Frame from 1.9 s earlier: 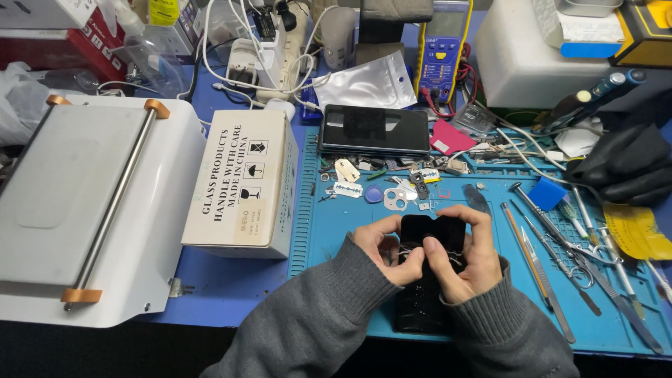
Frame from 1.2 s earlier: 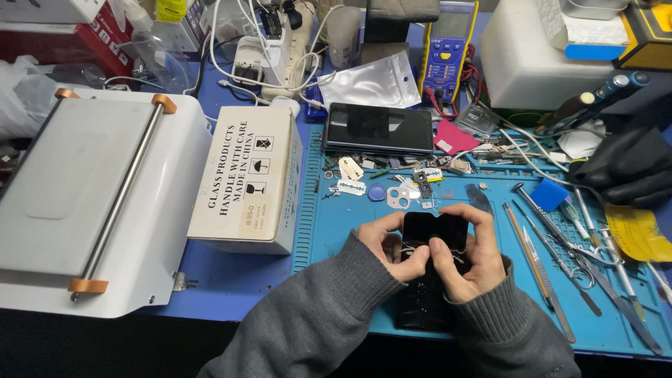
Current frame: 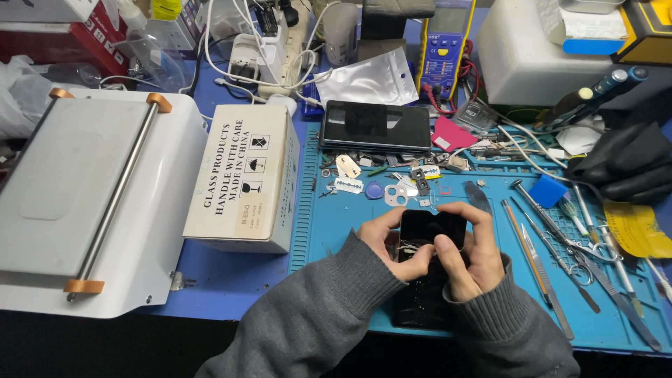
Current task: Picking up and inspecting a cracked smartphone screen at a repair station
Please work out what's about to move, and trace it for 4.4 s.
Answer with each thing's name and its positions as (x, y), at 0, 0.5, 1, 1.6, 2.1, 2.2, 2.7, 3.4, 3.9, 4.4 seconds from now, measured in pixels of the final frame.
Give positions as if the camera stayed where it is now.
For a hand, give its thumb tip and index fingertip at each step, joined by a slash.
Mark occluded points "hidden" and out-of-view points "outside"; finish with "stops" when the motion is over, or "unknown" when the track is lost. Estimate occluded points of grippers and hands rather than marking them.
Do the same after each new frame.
left hand: (427, 242)/(423, 237) (426, 237)/(417, 241) (431, 245)/(424, 236) (431, 244)/(429, 233) (421, 239)/(412, 240) (418, 240)/(412, 240) (412, 232)/(405, 239) (414, 242)/(409, 235) (410, 238)/(408, 234) (405, 243)/(406, 233)
right hand: (443, 240)/(443, 206) (439, 248)/(445, 207) (437, 245)/(452, 200) (448, 242)/(452, 206) (440, 249)/(450, 208) (438, 244)/(450, 209) (419, 246)/(437, 205) (417, 241)/(437, 201) (417, 237)/(434, 200) (420, 234)/(431, 205)

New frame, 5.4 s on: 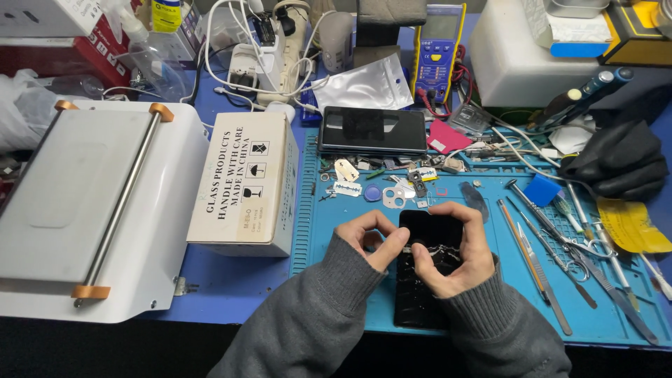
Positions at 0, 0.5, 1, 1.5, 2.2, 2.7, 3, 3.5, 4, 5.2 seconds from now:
left hand: (404, 230)/(399, 236) (404, 242)/(400, 240) (400, 244)/(399, 240) (403, 238)/(397, 238) (403, 235)/(398, 238) (408, 250)/(402, 238) (406, 239)/(400, 238) (403, 242)/(401, 238) (404, 249)/(404, 240) (404, 242)/(399, 240)

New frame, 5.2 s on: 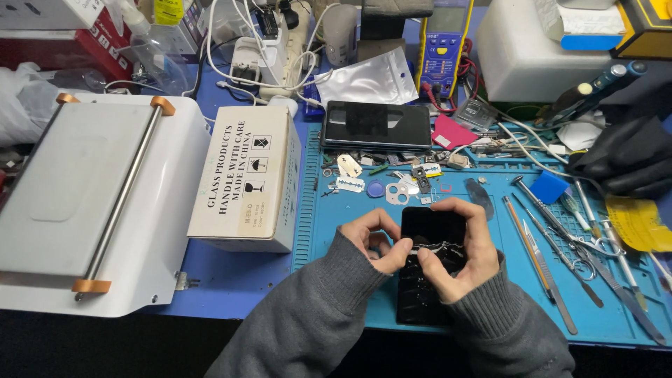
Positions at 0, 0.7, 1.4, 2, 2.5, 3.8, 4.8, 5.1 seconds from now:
left hand: (408, 240)/(403, 237) (408, 244)/(405, 237) (407, 245)/(405, 238) (406, 245)/(408, 237) (409, 239)/(405, 235) (410, 232)/(407, 234) (414, 247)/(408, 250) (414, 243)/(413, 251)

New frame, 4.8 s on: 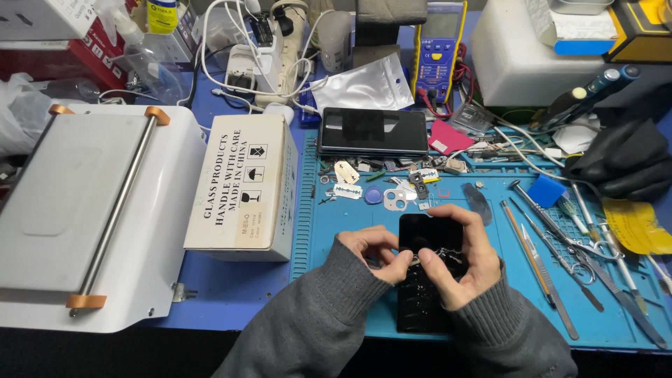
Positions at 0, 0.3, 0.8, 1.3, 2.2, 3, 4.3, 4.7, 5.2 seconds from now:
left hand: (411, 254)/(405, 258) (411, 251)/(410, 259) (410, 261)/(405, 262) (411, 265)/(403, 259) (421, 261)/(411, 258) (430, 250)/(426, 251) (437, 246)/(430, 243) (439, 244)/(433, 241) (439, 242)/(430, 247)
right hand: (424, 253)/(435, 214) (421, 253)/(436, 213) (421, 251)/(436, 215) (430, 251)/(438, 212) (432, 242)/(440, 209) (438, 242)/(442, 207) (448, 243)/(453, 207) (445, 251)/(451, 208) (447, 249)/(450, 210)

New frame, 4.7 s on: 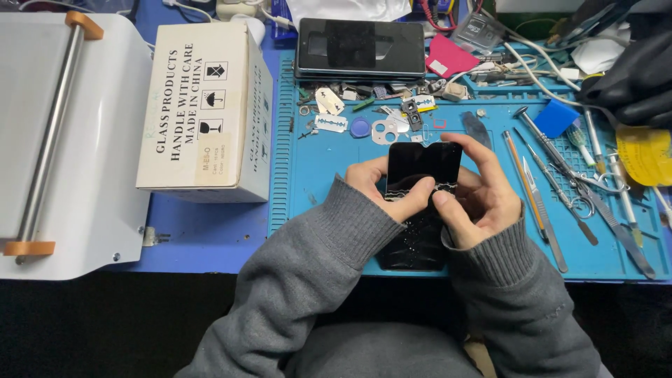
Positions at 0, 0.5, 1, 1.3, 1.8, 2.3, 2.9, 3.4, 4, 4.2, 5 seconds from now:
left hand: (431, 179)/(424, 177) (431, 177)/(421, 183) (440, 186)/(424, 184) (429, 183)/(426, 180) (432, 175)/(426, 180) (431, 186)/(418, 182) (436, 182)/(424, 177) (442, 181)/(431, 175) (445, 186)/(430, 180) (439, 192)/(428, 187) (443, 182)/(431, 177)
right hand: (437, 187)/(447, 138) (440, 185)/(446, 140) (445, 182)/(456, 159) (442, 190)/(448, 178) (444, 185)/(449, 190) (455, 184)/(446, 185) (460, 181)/(451, 183) (463, 180)/(454, 189) (460, 182)/(450, 188) (455, 186)/(449, 193) (450, 194)/(446, 194)

